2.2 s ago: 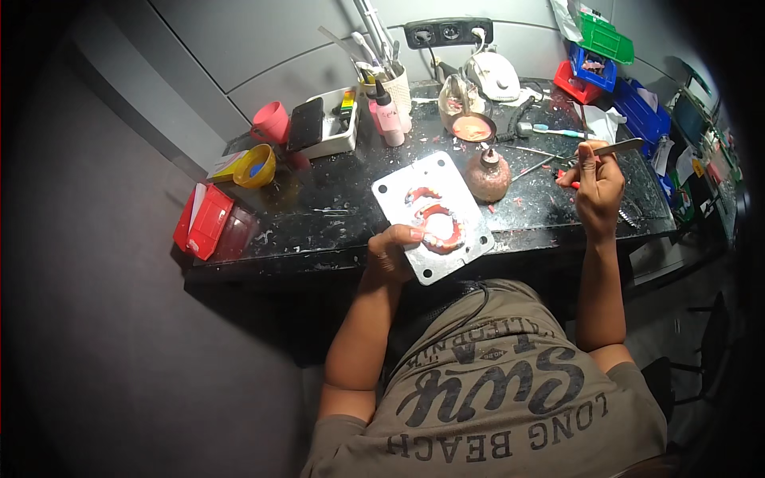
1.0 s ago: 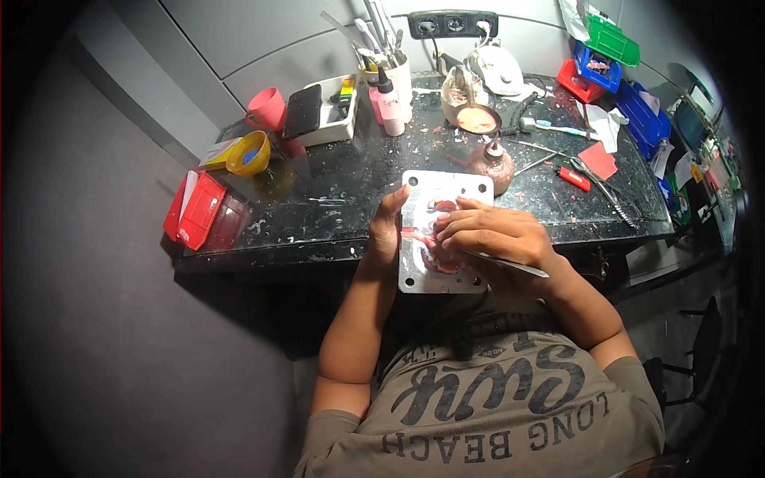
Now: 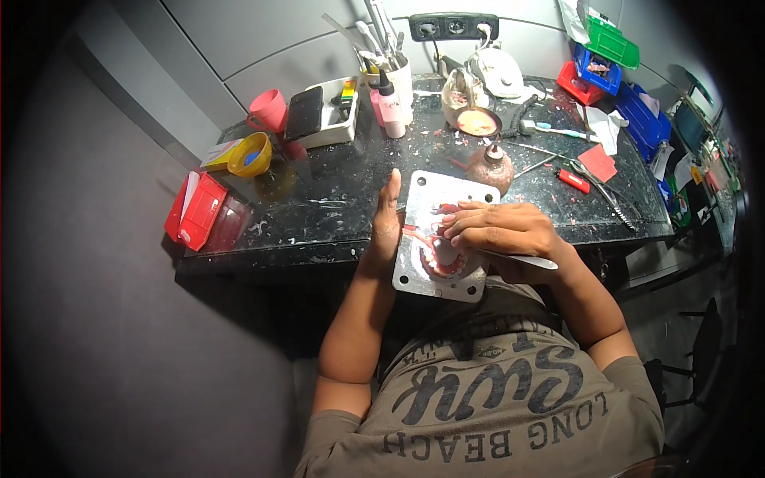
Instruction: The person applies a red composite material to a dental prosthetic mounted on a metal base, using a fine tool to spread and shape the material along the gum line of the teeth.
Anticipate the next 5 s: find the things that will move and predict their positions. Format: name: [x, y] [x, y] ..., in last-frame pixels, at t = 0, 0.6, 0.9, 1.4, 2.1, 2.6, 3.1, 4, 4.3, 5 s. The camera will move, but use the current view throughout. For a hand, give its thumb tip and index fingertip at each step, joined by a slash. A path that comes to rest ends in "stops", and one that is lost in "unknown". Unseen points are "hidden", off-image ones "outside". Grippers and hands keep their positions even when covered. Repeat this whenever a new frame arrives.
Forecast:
thin metal wax carving tool: [502, 255] [492, 257] [493, 255] [499, 251] [510, 236] [580, 166] [512, 233] [507, 227] [507, 223] [548, 203]
left hand: [381, 167]/[450, 177] [379, 165]/[454, 181] [383, 163]/[461, 184] [390, 164]/[462, 181] [384, 164]/[464, 182] [386, 161]/[464, 177] [385, 161]/[468, 181] [389, 160]/[467, 184] [388, 159]/[476, 183] [377, 163]/[467, 179]
right hand: [479, 259]/[459, 233] [460, 246]/[454, 237] [464, 246]/[459, 236] [481, 255]/[455, 230] [472, 227]/[465, 221] [560, 157]/[553, 154] [474, 243]/[467, 233] [477, 235]/[466, 227] [477, 234]/[470, 226] [505, 219]/[507, 207]

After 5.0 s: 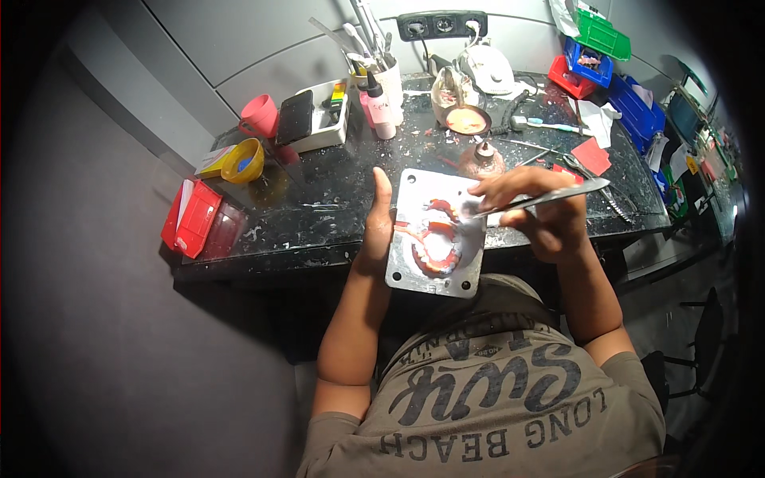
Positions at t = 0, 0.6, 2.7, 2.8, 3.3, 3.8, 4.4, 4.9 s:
metal dental flask with red wax dentures: [436, 233] [399, 206] [374, 239] [376, 238] [379, 237] [383, 229] [389, 224] [389, 219]
thin metal wax carving tool: [540, 200] [559, 179] [477, 286] [472, 287] [471, 290] [474, 289] [479, 279] [483, 276]
left hand: [367, 165]/[459, 177] [331, 215]/[382, 164] [390, 281]/[408, 205] [389, 281]/[408, 204] [382, 280]/[404, 203] [360, 288]/[392, 192] [360, 292]/[389, 186] [345, 280]/[382, 178]
right hand: [497, 217]/[498, 205] [532, 177]/[527, 173] [436, 260]/[439, 231] [436, 265]/[437, 233] [437, 269]/[439, 232] [441, 253]/[441, 234] [438, 250]/[445, 226] [446, 245]/[450, 225]

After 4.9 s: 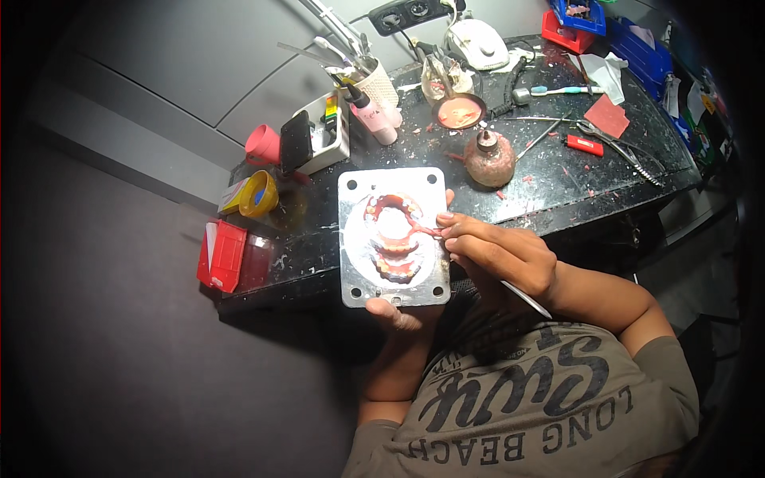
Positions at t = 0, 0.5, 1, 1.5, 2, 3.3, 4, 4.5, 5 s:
metal dental flask with red wax dentures: [394, 238] [394, 240] [395, 242] [397, 237] [403, 237] [406, 238] [403, 245] [423, 245] [459, 255]
thin metal wax carving tool: [500, 281] [533, 246] [508, 272] [513, 266] [511, 262] [514, 252] [546, 208] [518, 247] [561, 250]
left hand: [353, 312]/[386, 192] [352, 314]/[383, 196] [346, 322]/[388, 194] [345, 307]/[385, 191] [353, 304]/[390, 208] [364, 311]/[389, 207] [374, 310]/[385, 202] [390, 312]/[388, 201] [358, 217]/[462, 196]
right hand: [458, 254]/[456, 234] [476, 237]/[472, 227] [457, 255]/[454, 240] [466, 250]/[464, 240] [458, 255]/[457, 238] [462, 248]/[459, 236] [504, 229]/[492, 225] [473, 237]/[468, 225] [511, 269]/[510, 256]

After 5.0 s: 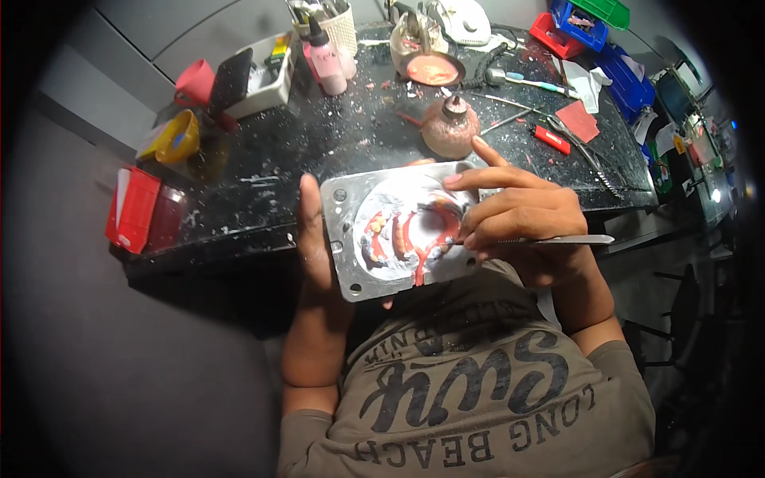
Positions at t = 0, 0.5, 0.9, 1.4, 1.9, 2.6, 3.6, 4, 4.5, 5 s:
metal dental flask with red wax dentures: [404, 229] [421, 248] [419, 247] [417, 246] [418, 245] [417, 246] [420, 244] [391, 203] [378, 220] [381, 220]
thin metal wax carving tool: [533, 240] [532, 256] [529, 256] [534, 252] [533, 251] [532, 252] [539, 235] [584, 166] [508, 230] [517, 209]
left hand: [287, 171]/[416, 162] [318, 168]/[433, 178] [316, 168]/[422, 169] [324, 167]/[421, 169] [326, 167]/[421, 172] [326, 167]/[423, 172] [333, 163]/[429, 176] [288, 275]/[367, 137] [378, 376]/[322, 155] [344, 342]/[316, 167]
right hand: [470, 254]/[472, 238] [478, 278]/[480, 274] [483, 271]/[482, 275] [483, 271]/[481, 268] [477, 269]/[475, 266] [476, 268]/[473, 266] [481, 242]/[478, 239] [566, 168]/[543, 156] [449, 215]/[447, 200] [454, 210]/[455, 195]

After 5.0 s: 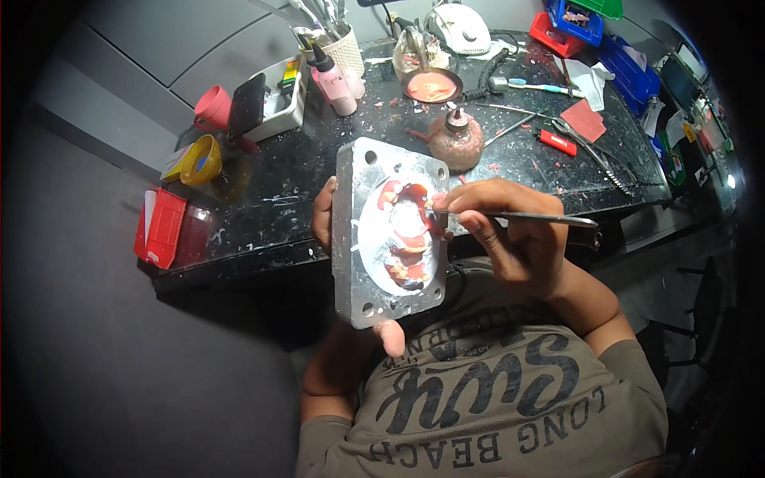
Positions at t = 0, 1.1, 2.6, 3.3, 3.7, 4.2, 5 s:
metal dental flask with red wax dentures: [392, 232] [395, 225] [372, 242] [373, 239] [372, 236] [374, 232] [392, 228]
thin metal wax carving tool: [516, 215] [516, 205] [473, 292] [474, 293] [475, 294] [556, 254] [519, 257]
left hand: [359, 345]/[331, 185] [363, 337]/[360, 174] [359, 410]/[373, 205] [347, 410]/[369, 204] [336, 399]/[359, 192] [291, 342]/[367, 170] [287, 322]/[368, 172]
right hand: [457, 219]/[457, 205] [466, 204]/[459, 200] [436, 255]/[431, 230] unknown

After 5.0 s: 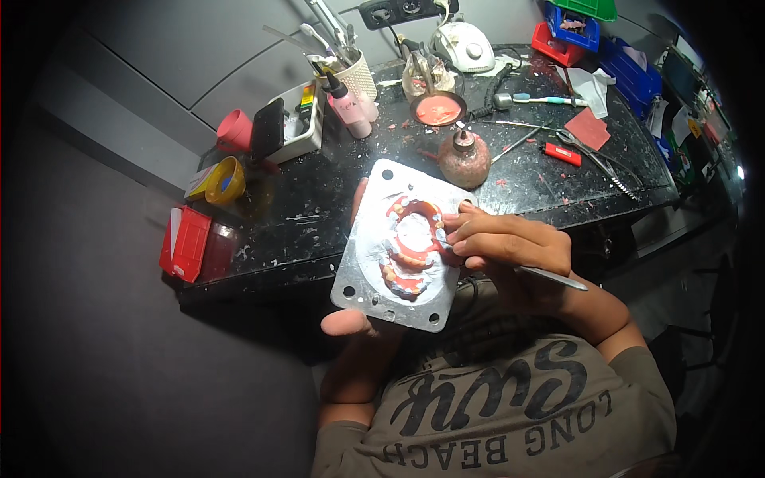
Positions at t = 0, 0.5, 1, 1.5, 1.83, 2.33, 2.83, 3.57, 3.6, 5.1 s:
metal dental flask with red wax dentures: [404, 245] [405, 243] [409, 245] [415, 247] [419, 252] [409, 243] stops
thin metal wax carving tool: [521, 268] [521, 264] [515, 261] [579, 195] [538, 257] [526, 271] [508, 282] [511, 282] [511, 282] [515, 251]
left hand: [308, 332]/[381, 193] [341, 342]/[366, 190] [362, 339]/[362, 188] [291, 259]/[413, 187] [299, 236]/[425, 194] [358, 315]/[368, 178] unknown
right hand: [465, 258]/[459, 242] [466, 257]/[460, 245] [465, 252]/[462, 243] [570, 214]/[546, 198] [493, 260]/[485, 246] [474, 268]/[466, 251] [467, 279]/[459, 261] [472, 278]/[461, 262] [473, 278]/[462, 262] [475, 247]/[472, 235]

